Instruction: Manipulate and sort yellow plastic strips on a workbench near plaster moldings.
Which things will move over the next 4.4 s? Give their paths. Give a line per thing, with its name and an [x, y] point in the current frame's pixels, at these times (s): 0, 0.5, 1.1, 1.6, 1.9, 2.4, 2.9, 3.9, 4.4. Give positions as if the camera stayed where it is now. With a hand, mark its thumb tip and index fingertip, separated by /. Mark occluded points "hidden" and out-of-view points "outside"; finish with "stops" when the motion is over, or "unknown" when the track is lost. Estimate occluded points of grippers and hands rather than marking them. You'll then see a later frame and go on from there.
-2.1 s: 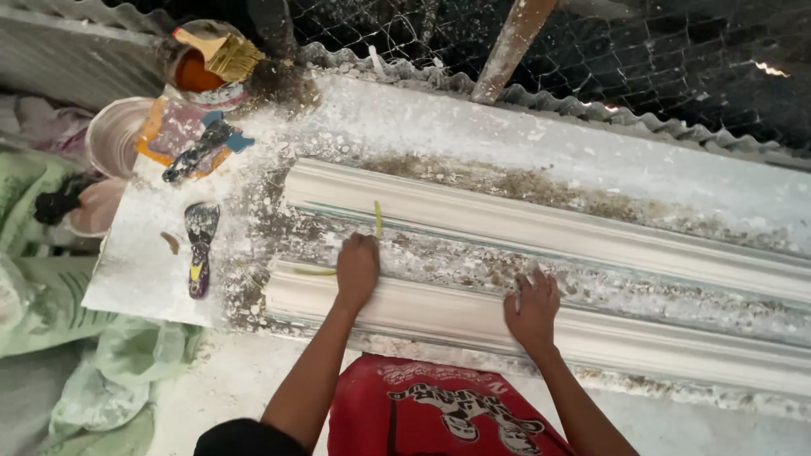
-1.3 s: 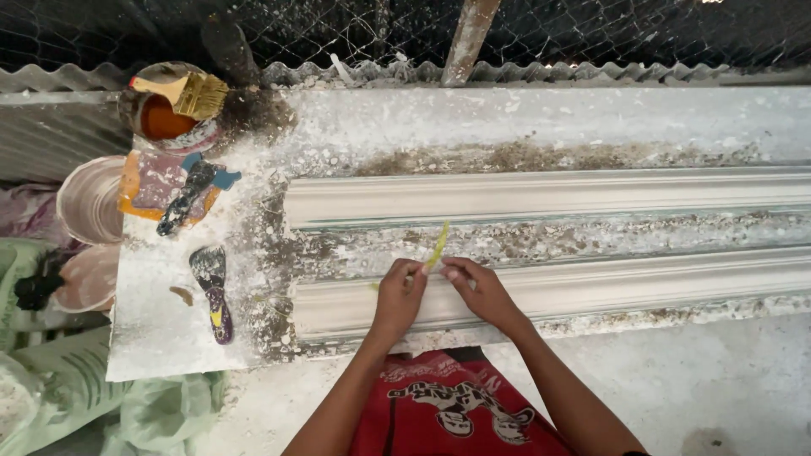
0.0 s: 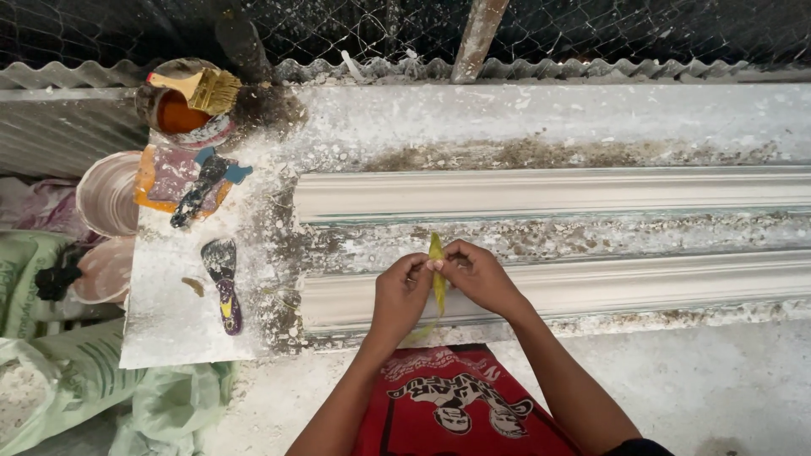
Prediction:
yellow plastic strip: [438, 281] [429, 286] [468, 242] [479, 250] [426, 295] [421, 301] [427, 294] [492, 257] [434, 262]
yellow plastic strip: hidden hidden [361, 263] [363, 267] [338, 266] stops
left hand: [431, 266]/[433, 263] [420, 266]/[421, 262] [371, 251]/[372, 254] [349, 234]/[343, 217] [411, 254]/[416, 244] [414, 260]/[418, 259] [418, 257]/[417, 255] [360, 224]/[361, 219] [434, 251]/[436, 239]
right hand: [437, 264]/[439, 263] [427, 266]/[428, 261] [490, 232]/[485, 234] [496, 230]/[495, 233] [435, 251]/[434, 257] [428, 262]/[427, 261] [426, 255]/[423, 253] [520, 225]/[513, 229] [446, 236]/[443, 238]

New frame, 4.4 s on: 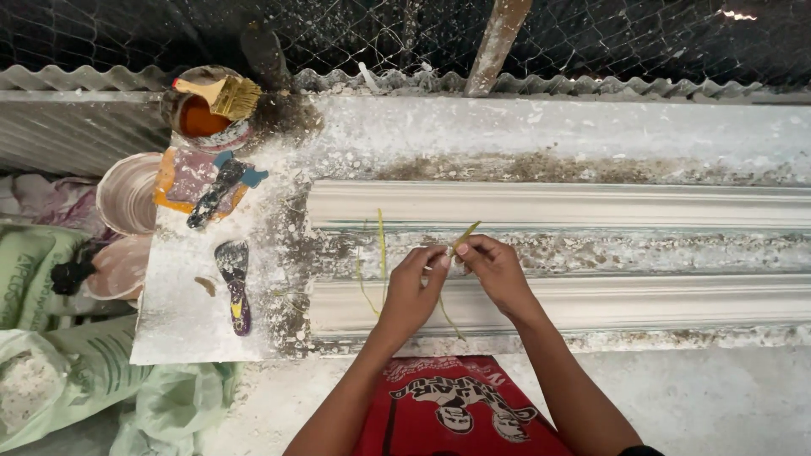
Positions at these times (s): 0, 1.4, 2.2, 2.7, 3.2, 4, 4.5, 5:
yellow plastic strip: [446, 272] [454, 262] [450, 246] [619, 324] [472, 269] [487, 234] [531, 230] [562, 224]
yellow plastic strip: hidden hidden hidden [403, 259] [402, 242] stops
left hand: [447, 262]/[449, 250] [449, 256]/[451, 253] [448, 259]/[445, 256] [392, 235]/[391, 238] [441, 253]/[433, 224] [450, 263]/[468, 270] [546, 250]/[550, 275] [582, 244]/[578, 270]
right hand: [459, 247]/[455, 249] [459, 252]/[455, 242] [454, 261]/[455, 258] [768, 299]/[773, 297] [488, 243]/[487, 245] [487, 238]/[480, 250] [538, 227]/[516, 236] [559, 227]/[542, 237]

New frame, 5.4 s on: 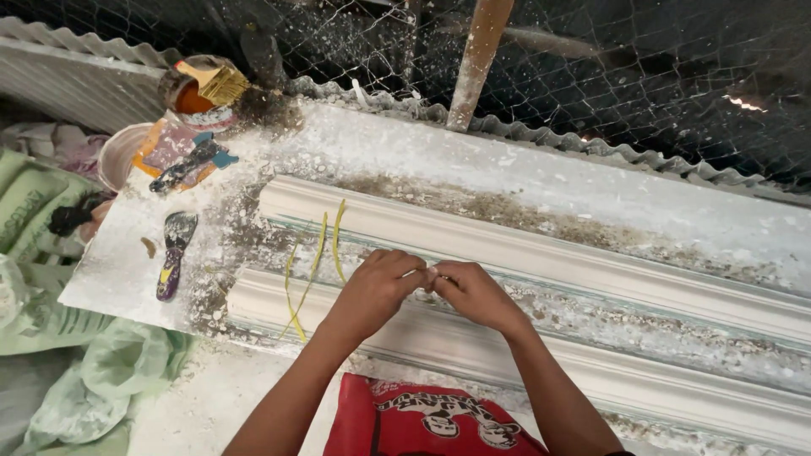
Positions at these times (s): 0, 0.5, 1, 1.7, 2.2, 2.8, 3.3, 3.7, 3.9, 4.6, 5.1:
yellow plastic strip: [428, 275] [480, 267] [476, 247] [445, 278] [426, 298] [443, 279] [435, 266] [430, 267] [431, 265] [442, 268] [453, 254]
left hand: [418, 281]/[424, 284] [433, 261]/[442, 262] [458, 287]/[452, 288] [440, 317]/[443, 319] [420, 278]/[428, 284] [434, 271]/[433, 272] [426, 267]/[436, 262] [429, 273]/[434, 270] [428, 270]/[432, 268] [444, 273]/[444, 270] [436, 271]/[441, 260]
right hand: [436, 283]/[435, 295] [444, 278]/[431, 272] [456, 258]/[444, 269] [447, 324]/[437, 328] [430, 279]/[428, 287] [447, 272]/[456, 280] [439, 266]/[442, 269] [442, 266]/[439, 260] [436, 276]/[433, 265] [454, 261]/[452, 261] [473, 246]/[468, 238]

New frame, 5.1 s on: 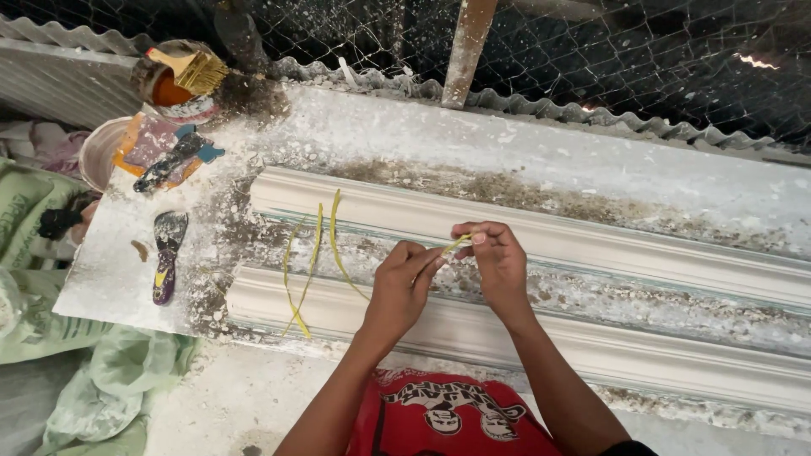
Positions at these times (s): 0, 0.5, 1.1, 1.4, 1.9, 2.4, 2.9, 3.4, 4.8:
yellow plastic strip: [457, 243] [449, 270] [418, 255] [430, 268] [435, 255] [433, 260] [427, 253] [443, 257] [405, 258]
left hand: [440, 262]/[445, 250] [444, 281]/[437, 300] [394, 253]/[404, 256] [436, 291]/[444, 285] [408, 271]/[424, 281] [429, 264]/[421, 272] [400, 256]/[410, 252] [446, 288]/[439, 290] [349, 290]/[357, 276]
right hand: [478, 233]/[472, 225] [473, 263]/[469, 277] [458, 244]/[443, 241] [457, 247]/[461, 249] [465, 242]/[471, 241] [455, 248]/[461, 247] [445, 253]/[455, 248] [458, 240]/[463, 241] [434, 257]/[430, 249]

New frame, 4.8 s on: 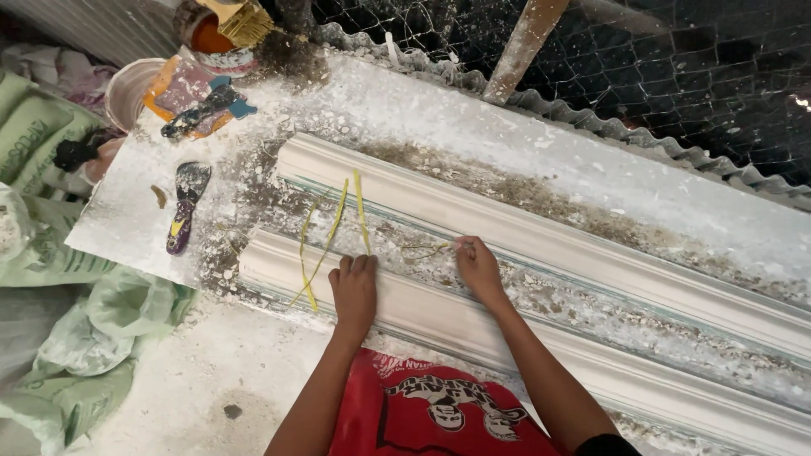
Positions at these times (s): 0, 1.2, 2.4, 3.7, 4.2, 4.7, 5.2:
yellow plastic strip: [362, 225] [456, 244] [461, 266] [461, 245] [458, 261] [455, 277] [408, 295]
left hand: [369, 272]/[378, 259] [450, 259]/[464, 263] [425, 260]/[436, 252] [464, 286]/[474, 281] [464, 304]/[473, 307] [447, 277]/[455, 280] [403, 267]/[414, 272]
right hand: [458, 251]/[455, 243] [464, 233]/[442, 233] [468, 268]/[454, 255] [462, 274]/[454, 281] [465, 306]/[461, 311] [448, 281]/[446, 279] [417, 274]/[409, 268]

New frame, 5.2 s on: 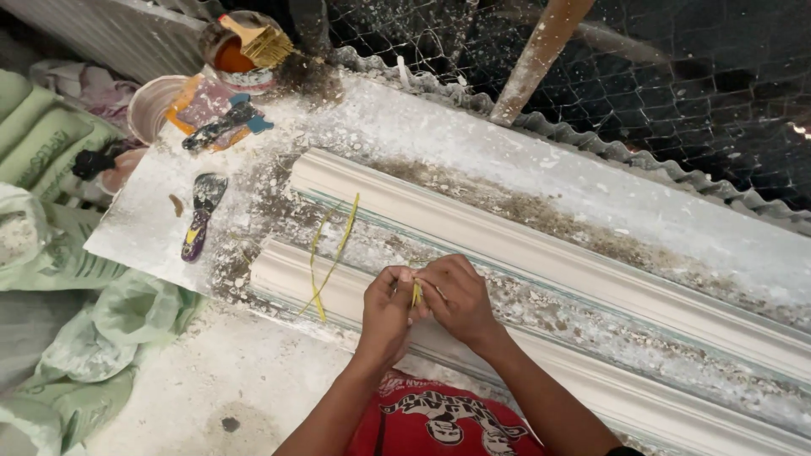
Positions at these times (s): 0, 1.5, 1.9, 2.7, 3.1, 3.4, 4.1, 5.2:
yellow plastic strip: [416, 294] [316, 263] [323, 259] [343, 254] [349, 252] [351, 253] [355, 253] [360, 256]
left hand: [407, 272]/[418, 277] [303, 273]/[312, 264] [318, 264]/[326, 261] [332, 255]/[342, 251] [343, 258]/[343, 260] [341, 256]/[351, 253] [337, 267]/[343, 275] [350, 278]/[367, 268]
right hand: [422, 278]/[414, 273] [330, 262]/[326, 259] [331, 261]/[324, 256] [349, 258]/[348, 252] [356, 252]/[356, 247] [358, 255]/[357, 250] [360, 265]/[362, 272] [381, 240]/[380, 247]

